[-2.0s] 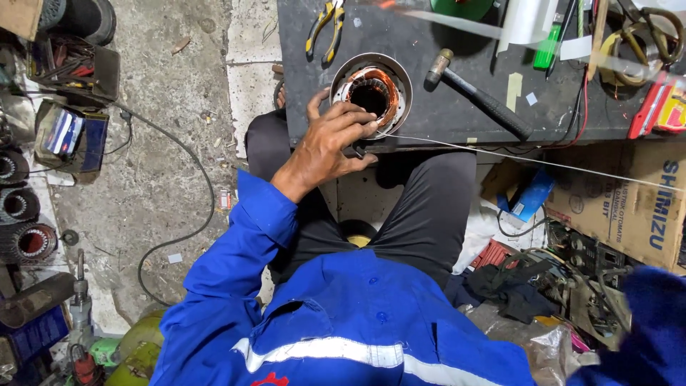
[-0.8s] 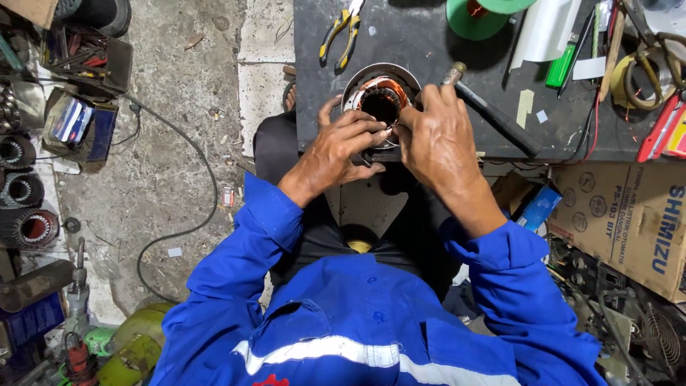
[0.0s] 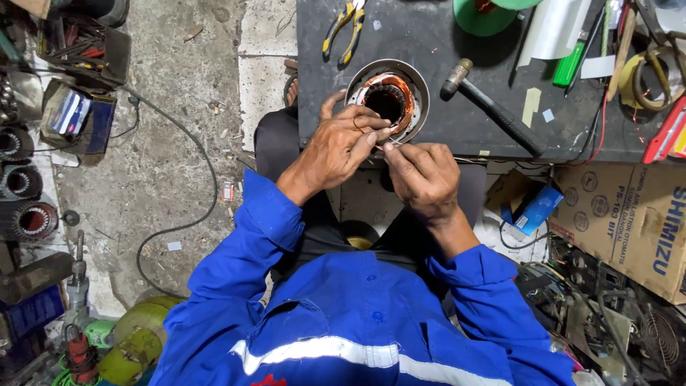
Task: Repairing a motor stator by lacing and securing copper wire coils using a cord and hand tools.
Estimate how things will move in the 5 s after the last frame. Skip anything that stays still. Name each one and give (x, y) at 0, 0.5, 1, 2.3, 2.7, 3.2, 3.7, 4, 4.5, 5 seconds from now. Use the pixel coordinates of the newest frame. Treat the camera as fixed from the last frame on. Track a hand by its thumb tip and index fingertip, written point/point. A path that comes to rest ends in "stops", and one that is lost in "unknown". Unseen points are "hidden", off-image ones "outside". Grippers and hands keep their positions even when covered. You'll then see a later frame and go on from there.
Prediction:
motor stator with copper coils: (388, 101) (387, 101) (389, 99) (388, 101) (391, 119) (395, 126) stops
white lacing cord: (394, 143) (406, 150) (414, 150) (399, 141) (404, 163) (405, 175) stops
left hand: (376, 136)/(387, 139) (378, 135)/(388, 139) (377, 136)/(388, 137) (385, 165)/(386, 136) (384, 173)/(391, 157) (382, 173)/(394, 164) (385, 176)/(393, 164) stops
right hand: (391, 152)/(387, 150) (405, 172)/(403, 163) (381, 161)/(379, 155) (420, 126)/(417, 132) (413, 152)/(408, 153) (406, 212)/(403, 189) (399, 202)/(398, 191) (398, 212)/(399, 189) (398, 194)/(398, 189) (403, 201)/(402, 192)

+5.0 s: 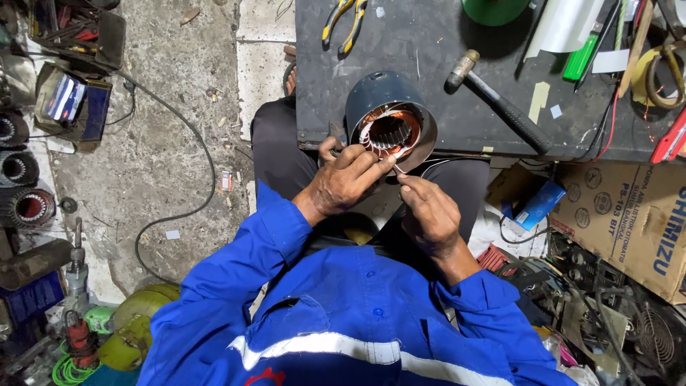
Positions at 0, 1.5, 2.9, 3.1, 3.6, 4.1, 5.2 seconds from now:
right hand: (400, 201)/(399, 191) (417, 178)/(415, 179) (405, 184)/(405, 187) (404, 186)/(403, 189) (399, 187)/(397, 189) (393, 187)/(393, 190) (399, 175)/(405, 173)

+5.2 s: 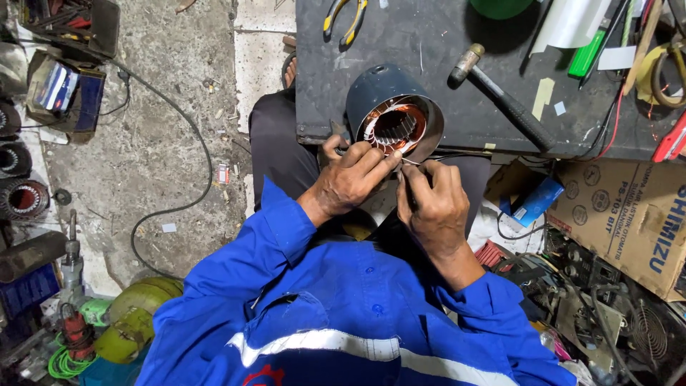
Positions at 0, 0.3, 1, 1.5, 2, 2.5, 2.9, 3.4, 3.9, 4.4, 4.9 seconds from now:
yellow-handled long-nose pliers: (347, 13) (347, 13) (347, 13) (347, 13) (347, 13) (347, 13) (350, 1) (543, 96) (471, 180) (443, 163) (440, 165)
white lacing cord: (411, 162) (407, 161) (407, 162) (409, 162) (410, 161) (410, 164) (410, 164) (412, 168) (414, 170) (412, 174) (414, 177)
right hand: (400, 172)/(406, 170) (407, 168)/(409, 167) (400, 172)/(398, 168) (393, 172)/(399, 164) (395, 180)/(404, 166) (356, 10)/(376, 19) (368, 7)/(377, 9) (588, 70)/(548, 49) (469, 190)/(470, 165) (457, 165)/(449, 141) (456, 167)/(449, 146)

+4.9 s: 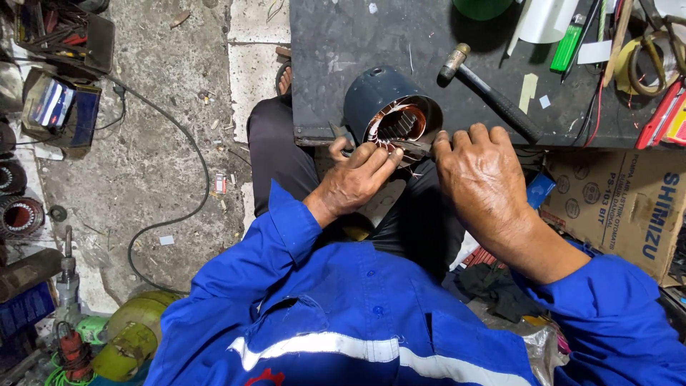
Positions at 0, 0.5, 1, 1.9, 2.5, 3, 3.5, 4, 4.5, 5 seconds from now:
yellow-handled long-nose pliers: (435, 150) (435, 150) (436, 150) (441, 149) (439, 148) (438, 139) (439, 148) (438, 147) (437, 146) (438, 129)
right hand: (450, 156)/(442, 136) (449, 156)/(442, 139) (448, 150)/(445, 142) (455, 153)/(450, 133) (449, 152)/(447, 135) (445, 145)/(448, 128) (453, 150)/(453, 131) (446, 155)/(447, 136) (445, 146)/(449, 137) (452, 128)/(452, 114)

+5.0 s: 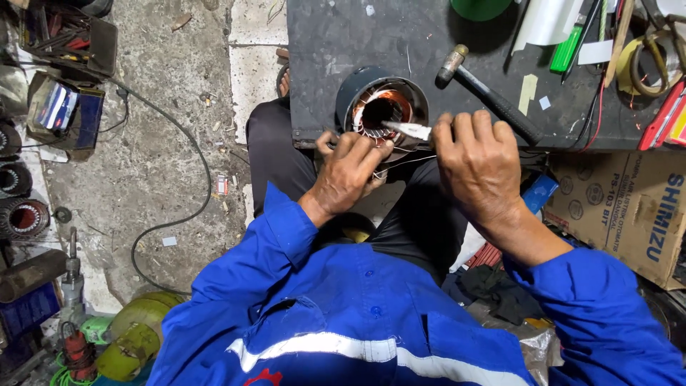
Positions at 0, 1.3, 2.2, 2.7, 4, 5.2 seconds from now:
motor stator with copper coils: (382, 109) (358, 85) (370, 94) stops
yellow-handled long-nose pliers: (431, 134) (460, 90) stops
white lacing cord: (407, 162) (372, 149) (406, 111) (428, 85) (414, 78) (464, 46)
left hand: (388, 172)/(388, 148) (381, 156)/(362, 138) (382, 154)/(375, 127) (383, 159)/(378, 126) (385, 167)/(377, 127) (383, 161)/(370, 134)
right hand: (449, 131)/(450, 117) (365, 116)/(375, 114) unknown

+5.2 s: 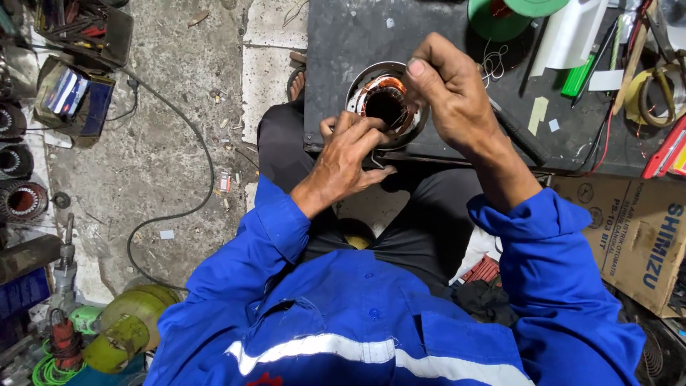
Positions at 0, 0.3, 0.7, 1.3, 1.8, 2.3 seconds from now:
white lacing cord: (489, 66) (498, 57) (496, 58) (500, 61) (499, 62) (470, 108)
left hand: (395, 171)/(385, 144) (397, 177)/(390, 139) (384, 138)/(382, 134) (383, 140)/(384, 132) (388, 135)/(386, 132) (390, 137)/(385, 133)
right hand: (411, 61)/(417, 82) (426, 47)/(433, 71) (426, 69)/(436, 92) (434, 95)/(440, 112) (432, 104)/(432, 121) (449, 145)/(444, 160)

